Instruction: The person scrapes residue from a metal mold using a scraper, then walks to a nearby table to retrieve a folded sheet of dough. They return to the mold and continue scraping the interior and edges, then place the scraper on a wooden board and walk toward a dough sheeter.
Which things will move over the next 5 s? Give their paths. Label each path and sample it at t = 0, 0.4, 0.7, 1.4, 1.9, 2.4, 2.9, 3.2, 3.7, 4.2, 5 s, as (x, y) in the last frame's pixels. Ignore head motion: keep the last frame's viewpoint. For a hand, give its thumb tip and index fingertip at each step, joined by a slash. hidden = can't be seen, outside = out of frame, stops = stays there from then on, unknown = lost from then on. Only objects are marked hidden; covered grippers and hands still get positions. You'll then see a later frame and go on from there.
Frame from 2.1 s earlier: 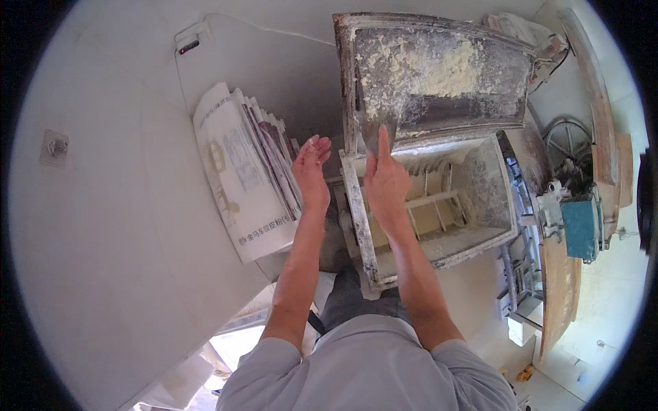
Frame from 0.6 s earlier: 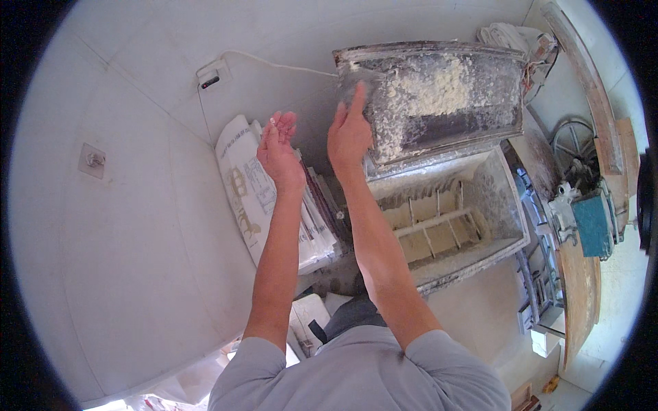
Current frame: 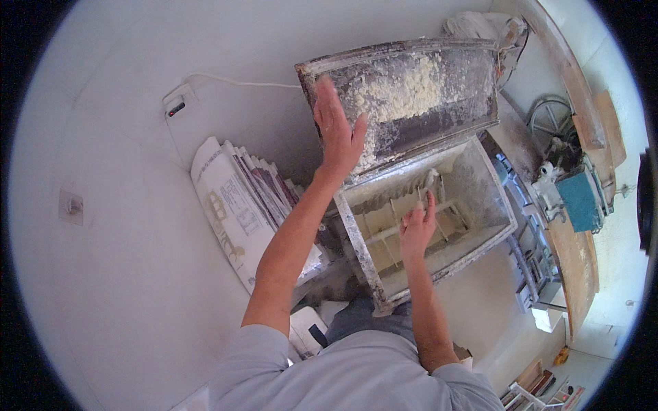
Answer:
metal scraper with wooden handle: (428, 187) (349, 189) (354, 187) (442, 83) (434, 197) (322, 228) (365, 219) (341, 193) (449, 138) (406, 165) (499, 95)
hinged metal mixer lid: (406, 103) (406, 103) (411, 100) (423, 95) (421, 105) (415, 110) (417, 111) (428, 104) (435, 105) (431, 101) (444, 102)
left hand: (363, 114)/(332, 82) (319, 49)/(302, 23) (339, 53)/(321, 58) (341, 51)/(331, 51) (344, 49)/(326, 56) (351, 50)/(335, 55) (352, 51)/(339, 53) (356, 56)/(352, 49) (357, 52)/(346, 48) (359, 55)/(350, 52) (373, 63)/(370, 57)
right hand: (418, 201)/(425, 190) (349, 210)/(358, 190) (349, 206)/(358, 180) (439, 89)/(452, 83) (430, 203)/(437, 192) (321, 245)/(330, 225) (358, 240)/(372, 219) (329, 215)/(350, 190) (436, 143)/(451, 138) (399, 188)/(417, 164) (489, 105)/(498, 101)

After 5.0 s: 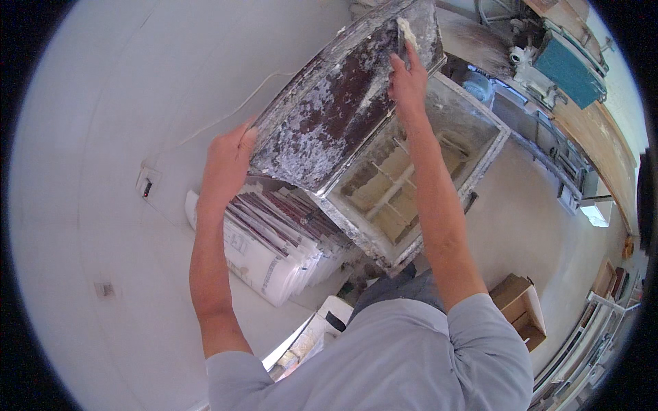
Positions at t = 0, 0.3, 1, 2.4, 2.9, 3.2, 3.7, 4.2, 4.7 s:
metal scraper with wooden handle: (404, 43) (376, 131) (416, 38) (416, 228) (410, 242) (406, 250) (406, 250) (406, 250) hidden
hinged metal mixer lid: (341, 98) (346, 97) (342, 97) (343, 119) (343, 119) (343, 119) (343, 119) (343, 119) hidden
left hand: (253, 129)/(255, 116) (248, 129)/(247, 117) (242, 124)/(240, 123) (277, 257)/(279, 247) (380, 279)/(381, 262) (420, 209)/(411, 199) (438, 132)/(413, 131) (465, 156)/(459, 154) (578, 278)/(578, 275)
right hand: (394, 63)/(406, 49) (371, 151)/(384, 126) (406, 50)/(418, 40) (433, 237)/(423, 223) (412, 240)/(406, 237) (415, 197)/(403, 200) (425, 192)/(415, 191) (450, 187)/(440, 186) (523, 219)/(524, 211)

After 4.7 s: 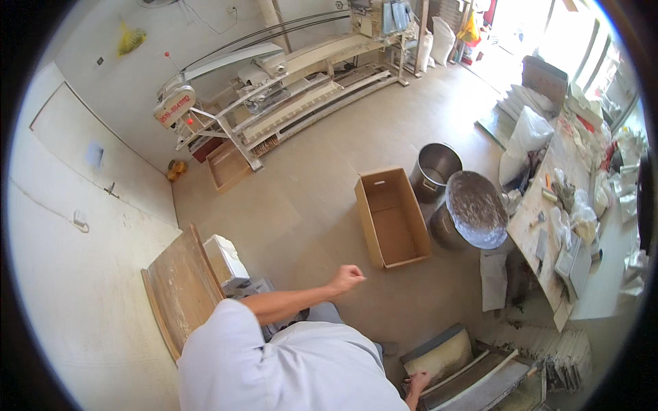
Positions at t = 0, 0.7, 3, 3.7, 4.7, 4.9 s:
left hand: (368, 279)/(364, 281) (274, 174)/(272, 180) (455, 10)/(455, 10) outside outside outside
right hand: (420, 369)/(416, 376) (407, 226)/(406, 230) (493, 67)/(493, 69) outside outside outside

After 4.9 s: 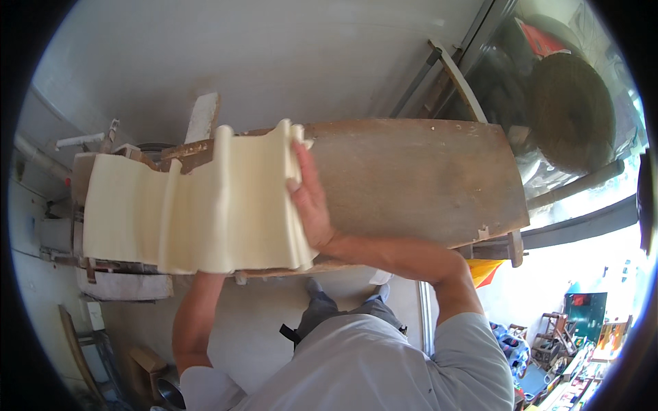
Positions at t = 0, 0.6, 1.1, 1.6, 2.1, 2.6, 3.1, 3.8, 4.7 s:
long folded dough sheet: (211, 206) (181, 216) (207, 201) (204, 196) (203, 198) (203, 198) (203, 198) (174, 207) (212, 190)
left hand: (259, 204)/(263, 194) (192, 216)/(197, 209) (212, 194)/(214, 190) (200, 219)/(201, 209) (339, 280)/(344, 274) (420, 248)/(433, 241) (372, 270)/(380, 272) (44, 214)/(39, 208) (172, 351)/(171, 347)
right hand: (287, 184)/(296, 145) (268, 154)/(249, 138) (456, 165)/(446, 142) (428, 129)/(419, 137) (494, 147)/(479, 146) (425, 264)/(428, 264) (365, 232)/(363, 245) (280, 154)/(298, 146) (447, 155)/(446, 153)

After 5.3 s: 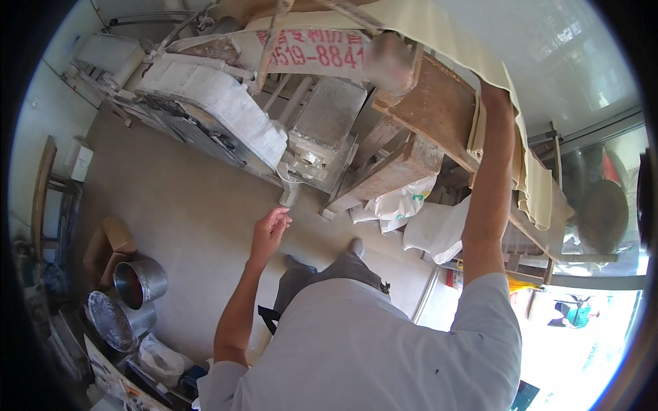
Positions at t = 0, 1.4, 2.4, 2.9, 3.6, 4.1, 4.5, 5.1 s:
left hand: (283, 219)/(286, 211) (378, 117)/(394, 111) outside (126, 148)/(128, 145) (126, 257)/(129, 256) (66, 229)/(69, 228) (82, 239)/(83, 236) (58, 282)/(59, 280)
right hand: (453, 68)/(455, 56) (413, 122)/(415, 108) (265, 212)/(267, 213) (254, 224)/(256, 228) (113, 148)/(115, 148) (95, 156)/(96, 155) (64, 160)/(65, 160) (46, 235)/(47, 234)

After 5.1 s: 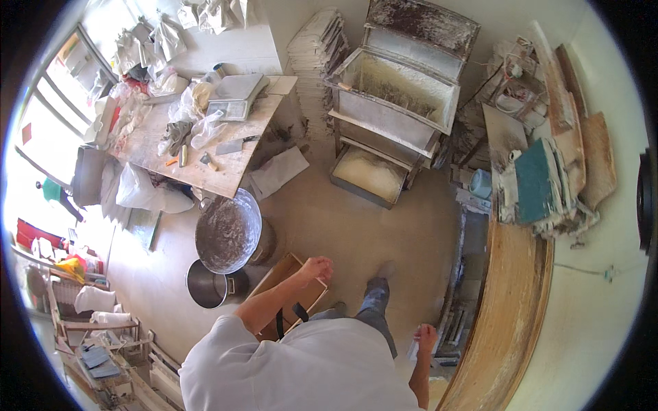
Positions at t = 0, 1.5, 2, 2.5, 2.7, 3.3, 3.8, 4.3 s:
metal scraper with wooden handle: hidden (405, 70) (427, 90) (445, 94) (450, 91) (429, 118) (414, 74) (374, 51)
left hand: (328, 262)/(331, 265) (414, 123)/(412, 105) (374, 83)/(373, 83) (318, 87)/(310, 90) (317, 88)/(308, 92) (320, 81)/(308, 83) stops
right hand: (424, 325)/(421, 328) (406, 74)/(406, 77) (431, 91)/(429, 96) (444, 96)/(448, 95) (449, 93)/(454, 93) (427, 122)/(430, 123) (415, 78)/(417, 78) (378, 60)/(378, 53)

